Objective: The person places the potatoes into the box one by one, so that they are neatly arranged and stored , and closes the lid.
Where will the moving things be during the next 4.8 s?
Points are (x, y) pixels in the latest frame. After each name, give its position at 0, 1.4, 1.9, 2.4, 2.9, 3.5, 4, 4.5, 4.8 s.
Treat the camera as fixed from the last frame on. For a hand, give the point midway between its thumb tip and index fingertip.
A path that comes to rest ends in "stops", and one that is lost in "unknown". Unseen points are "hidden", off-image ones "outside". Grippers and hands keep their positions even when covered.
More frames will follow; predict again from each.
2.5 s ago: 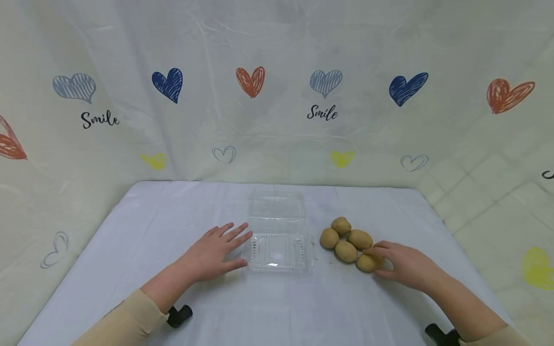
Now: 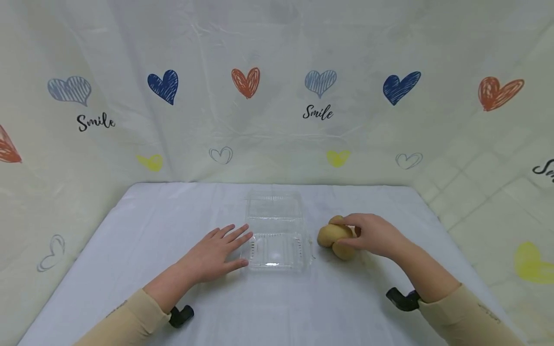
oblong yellow potato: (336, 235) (280, 249) (273, 253) (264, 257) stops
right hand: (344, 236) (288, 248) (281, 253) (270, 258) (270, 251) (289, 237) (327, 224) (344, 223) (345, 222)

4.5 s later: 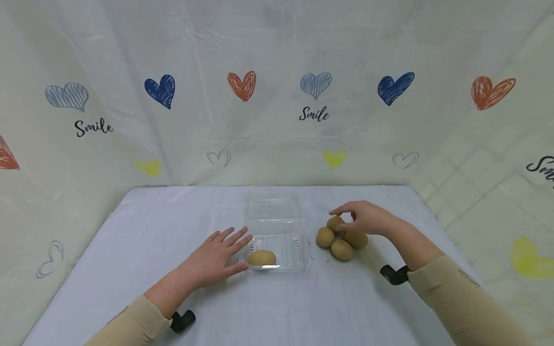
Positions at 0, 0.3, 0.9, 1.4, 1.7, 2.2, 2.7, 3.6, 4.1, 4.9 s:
small round potato: (336, 224) (336, 224) (336, 223) (339, 216) (334, 212) (304, 221) (283, 236) (283, 243) (279, 242) (271, 241)
right hand: (341, 224) (342, 223) (340, 224) (345, 216) (339, 214) (309, 223) (286, 237) (289, 245) (283, 244) (278, 239)

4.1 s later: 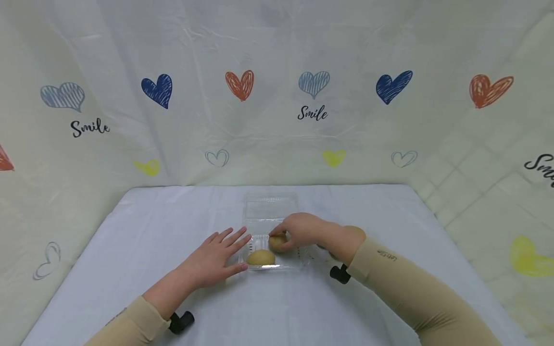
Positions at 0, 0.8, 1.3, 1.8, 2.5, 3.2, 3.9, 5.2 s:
small round potato: (278, 242) (270, 241) (264, 240) (259, 240) stops
right hand: (282, 244) (276, 239) (272, 238) (266, 237) (265, 236) (266, 239) (270, 232) (333, 225)

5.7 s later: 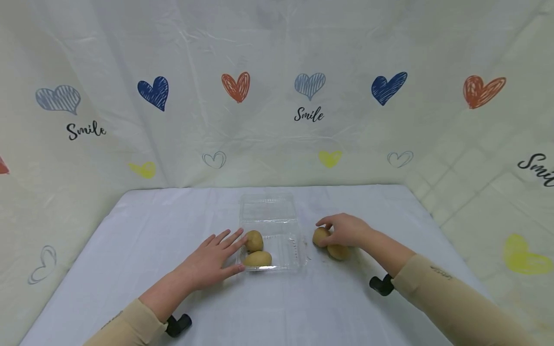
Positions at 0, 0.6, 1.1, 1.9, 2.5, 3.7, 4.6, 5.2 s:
small round potato: (321, 236) (321, 231) (311, 223) (278, 236) (275, 242) (271, 240) stops
right hand: (325, 237) (325, 232) (316, 225) (282, 240) (282, 244) (281, 237) (326, 238) (342, 248)

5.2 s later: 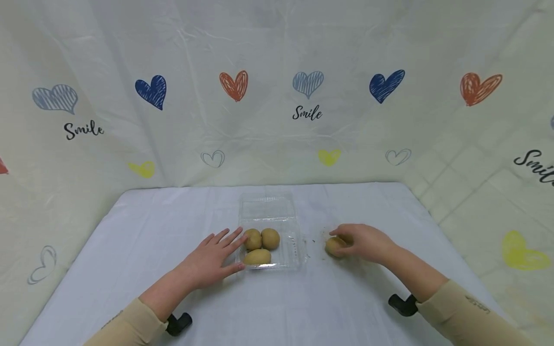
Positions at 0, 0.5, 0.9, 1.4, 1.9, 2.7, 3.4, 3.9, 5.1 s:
oval yellow potato: (336, 247) (336, 247) (336, 248) (335, 248) (328, 236) (292, 229) (289, 237) stops
right hand: (341, 246) (341, 250) (341, 251) (341, 252) (331, 237) (297, 234) (298, 243) (293, 239) (334, 225)

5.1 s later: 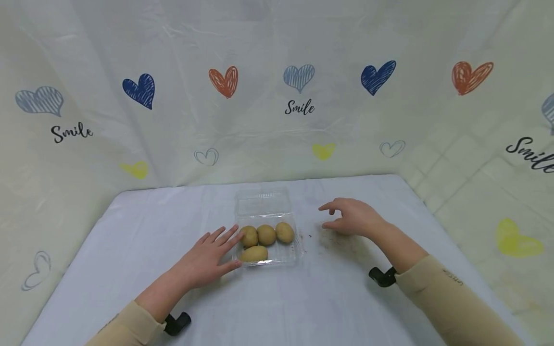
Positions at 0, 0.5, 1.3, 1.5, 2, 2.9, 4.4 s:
oblong yellow potato: (342, 225) (342, 225) (343, 226) (343, 226) (333, 222) (296, 225) (279, 249)
right hand: (329, 220) (350, 220) (350, 228) (349, 228) (340, 223) (305, 228) (289, 247)

